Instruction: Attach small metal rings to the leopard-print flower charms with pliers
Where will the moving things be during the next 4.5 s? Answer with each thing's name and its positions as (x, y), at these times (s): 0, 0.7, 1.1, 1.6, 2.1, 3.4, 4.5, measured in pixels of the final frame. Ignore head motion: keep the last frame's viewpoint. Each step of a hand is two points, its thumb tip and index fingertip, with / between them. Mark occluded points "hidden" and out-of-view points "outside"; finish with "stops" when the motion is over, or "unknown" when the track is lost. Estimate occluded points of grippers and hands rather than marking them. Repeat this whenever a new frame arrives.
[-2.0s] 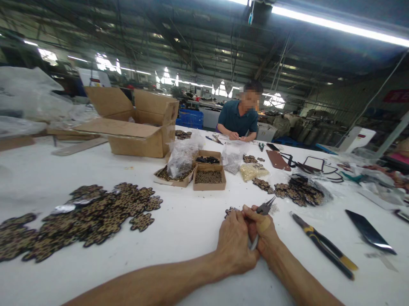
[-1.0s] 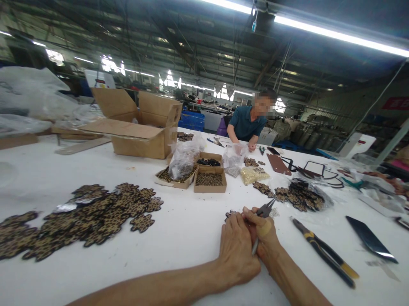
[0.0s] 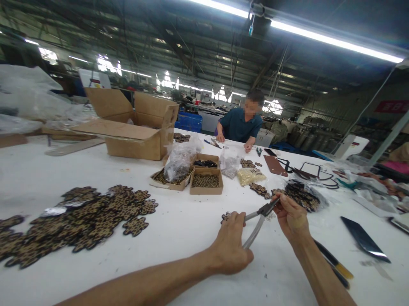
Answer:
grey-handled round-nose pliers: (261, 215) (252, 212) (256, 215) (258, 217) (258, 216) (236, 184) (240, 204)
leopard-print flower charm: (226, 218) (226, 218) (226, 218) (226, 218) (226, 218) hidden (272, 201)
left hand: (247, 256)/(249, 221) (241, 257)/(234, 211) (246, 262)/(239, 214) (249, 267)/(245, 216) (246, 265)/(245, 215) (235, 216)/(226, 195) (221, 236)/(227, 205)
right hand: (283, 196)/(279, 195) (250, 211)/(246, 208) (250, 209)/(246, 215) (240, 213)/(245, 217) (238, 215)/(245, 216) (231, 230)/(232, 223) (277, 205)/(274, 201)

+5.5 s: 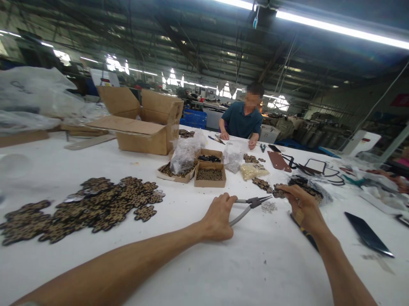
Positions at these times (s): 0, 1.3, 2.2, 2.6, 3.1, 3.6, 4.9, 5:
grey-handled round-nose pliers: (249, 204) (249, 208) (245, 211) (248, 211) (252, 211) (249, 212) (242, 238) (242, 238)
leopard-print flower charm: (280, 191) (280, 191) (278, 200) (281, 202) (281, 207) (280, 207) (249, 213) (250, 215)
left hand: (225, 229)/(239, 202) (226, 230)/(232, 217) (220, 229)/(233, 224) unknown
right hand: (288, 194)/(279, 188) (281, 199)/(274, 197) (274, 206)/(276, 197) (280, 202)/(282, 196) (279, 207)/(279, 202) (276, 212)/(279, 204) (249, 206)/(252, 201) (248, 207)/(251, 206)

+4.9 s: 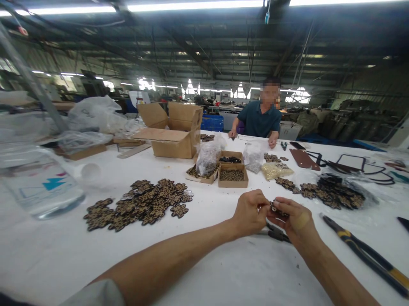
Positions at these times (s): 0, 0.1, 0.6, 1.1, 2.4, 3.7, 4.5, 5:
leopard-print flower charm: (276, 210) (276, 211) (271, 215) (274, 219) (263, 218) (259, 217) (259, 218) (255, 204)
left hand: (268, 208)/(271, 212) (267, 207)/(271, 211) (266, 207)/(269, 210) (273, 215)/(273, 213) (269, 212)/(270, 212) (267, 212)/(264, 211) (268, 212)/(264, 212) (261, 197)/(258, 196)
right hand: (275, 202)/(278, 198) (275, 204)/(277, 202) (273, 207)/(274, 206) (276, 212)/(277, 216) (274, 212)/(275, 216) (283, 208)/(286, 217) (276, 209)/(280, 215) (275, 229)/(266, 218)

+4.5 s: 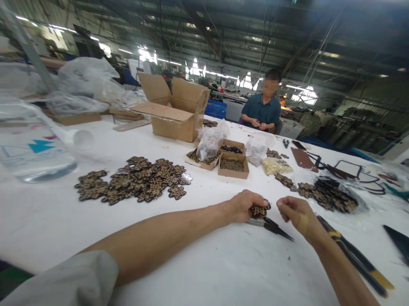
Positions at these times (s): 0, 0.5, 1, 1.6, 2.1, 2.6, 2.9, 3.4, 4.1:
yellow-and-black pliers: (350, 251) (350, 251) (344, 247) (299, 204) (291, 207) (294, 206) (308, 206) (291, 200) (294, 202)
leopard-print flower charm: (258, 210) (256, 196) (253, 198) (259, 207) (261, 213) (261, 210) (260, 205) (261, 210) (264, 213)
left hand: (268, 205)/(264, 205) (264, 189)/(260, 188) (259, 194)/(257, 193) (268, 203)/(265, 202) (270, 210)/(267, 209) (270, 205)/(269, 206) (268, 199)/(265, 199) (271, 207)/(268, 206) (273, 208)/(271, 207)
right hand: (276, 204)/(278, 209) (272, 222)/(264, 210) (327, 227)/(341, 232) (279, 206)/(284, 202) (275, 211)/(280, 210) (275, 205)/(279, 204) (297, 204)/(298, 195) (276, 209)/(278, 204) (279, 208)/(281, 203)

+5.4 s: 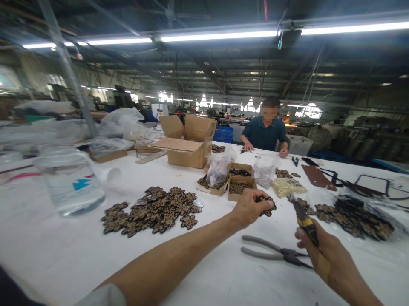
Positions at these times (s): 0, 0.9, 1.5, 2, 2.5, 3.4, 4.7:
yellow-and-black pliers: (306, 224) (296, 227) (299, 225) (300, 227) (299, 227) (308, 231) (314, 228)
leopard-print flower charm: (267, 207) (267, 205) (268, 208) (268, 210) (268, 212) (272, 215) (273, 211)
left hand: (276, 205)/(274, 206) (277, 207)/(278, 210) (279, 208)/(280, 212) (280, 212)/(280, 213) (279, 213)/(279, 213) (284, 219)/(285, 219) (281, 215)/(284, 215)
right hand: (301, 234)/(298, 222) (302, 236)/(296, 208) (313, 240)/(301, 208) (311, 239)/(302, 210) (314, 242)/(300, 211) (317, 238)/(308, 221) (310, 228)/(310, 210)

